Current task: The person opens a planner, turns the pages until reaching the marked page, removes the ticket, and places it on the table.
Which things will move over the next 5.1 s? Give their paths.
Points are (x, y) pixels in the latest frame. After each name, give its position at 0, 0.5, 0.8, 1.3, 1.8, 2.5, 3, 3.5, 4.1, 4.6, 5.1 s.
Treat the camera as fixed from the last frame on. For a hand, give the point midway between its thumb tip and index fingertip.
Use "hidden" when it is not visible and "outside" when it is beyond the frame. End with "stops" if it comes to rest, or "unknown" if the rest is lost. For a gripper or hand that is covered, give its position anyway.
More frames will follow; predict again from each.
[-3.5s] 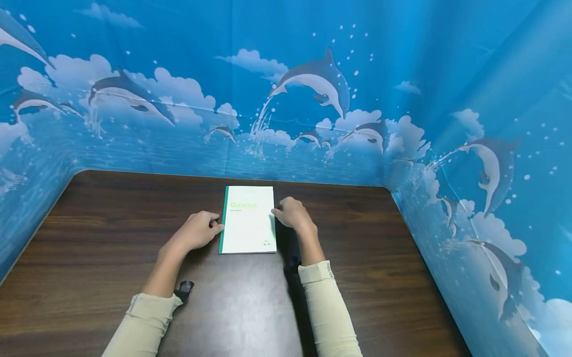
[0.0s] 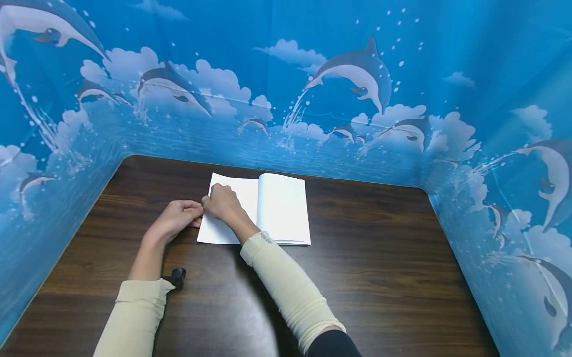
right hand: (202, 202) (205, 209) (211, 207) (251, 184) (285, 183) (288, 191) (289, 191) (296, 195) (297, 188) (291, 179) (269, 168)

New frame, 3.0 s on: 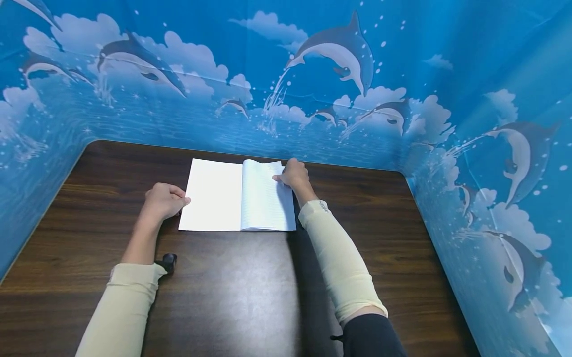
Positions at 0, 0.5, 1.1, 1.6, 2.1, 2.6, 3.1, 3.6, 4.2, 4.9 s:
right hand: (271, 176) (279, 180) (279, 173) (273, 164) (250, 153) (219, 151) (196, 160) (188, 174) (188, 180) (194, 177)

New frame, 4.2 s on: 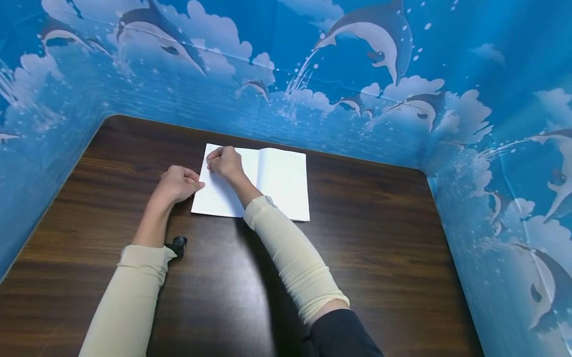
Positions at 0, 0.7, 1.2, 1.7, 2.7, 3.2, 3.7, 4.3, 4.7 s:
right hand: (202, 162) (209, 160) (239, 140) (279, 138) (294, 164) (296, 165) (298, 163) (298, 155) (291, 144)

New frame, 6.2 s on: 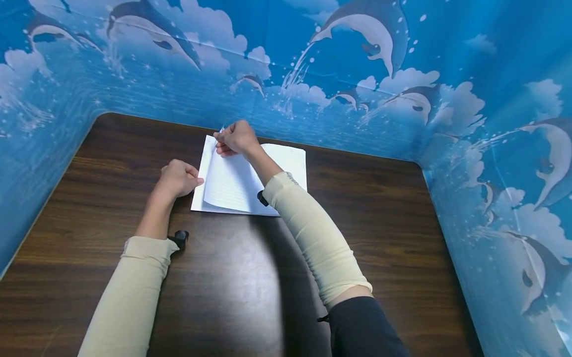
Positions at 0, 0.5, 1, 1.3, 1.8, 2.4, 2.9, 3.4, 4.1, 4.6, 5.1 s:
green-covered notebook: (245, 179) (257, 172) (257, 173) (256, 173) (250, 179) (254, 179) stops
right hand: (208, 138) (204, 148) (202, 156) (201, 157) (222, 150) (260, 136) (289, 152) (289, 160) (290, 159) (292, 160) (296, 160)

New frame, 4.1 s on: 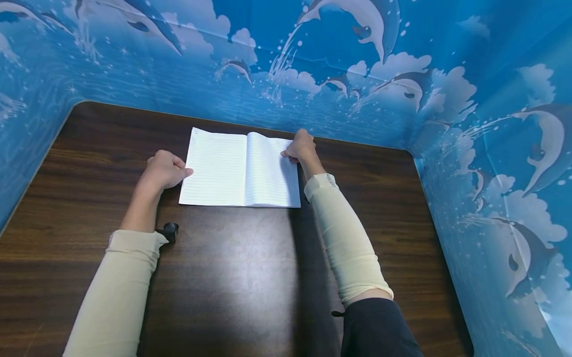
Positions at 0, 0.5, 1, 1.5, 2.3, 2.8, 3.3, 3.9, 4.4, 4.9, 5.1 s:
right hand: (280, 149) (282, 150) (286, 150) (289, 145) (281, 131) (260, 118) (235, 113) (202, 122) (194, 138) (188, 146) (187, 148)

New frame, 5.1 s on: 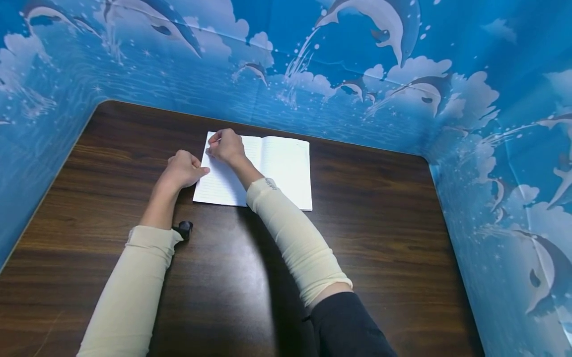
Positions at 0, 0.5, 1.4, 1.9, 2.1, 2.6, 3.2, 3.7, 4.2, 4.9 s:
right hand: (202, 147) (211, 146) (283, 139) (296, 148) (295, 149) (295, 148) (297, 148) (299, 145) (302, 136) (291, 126)

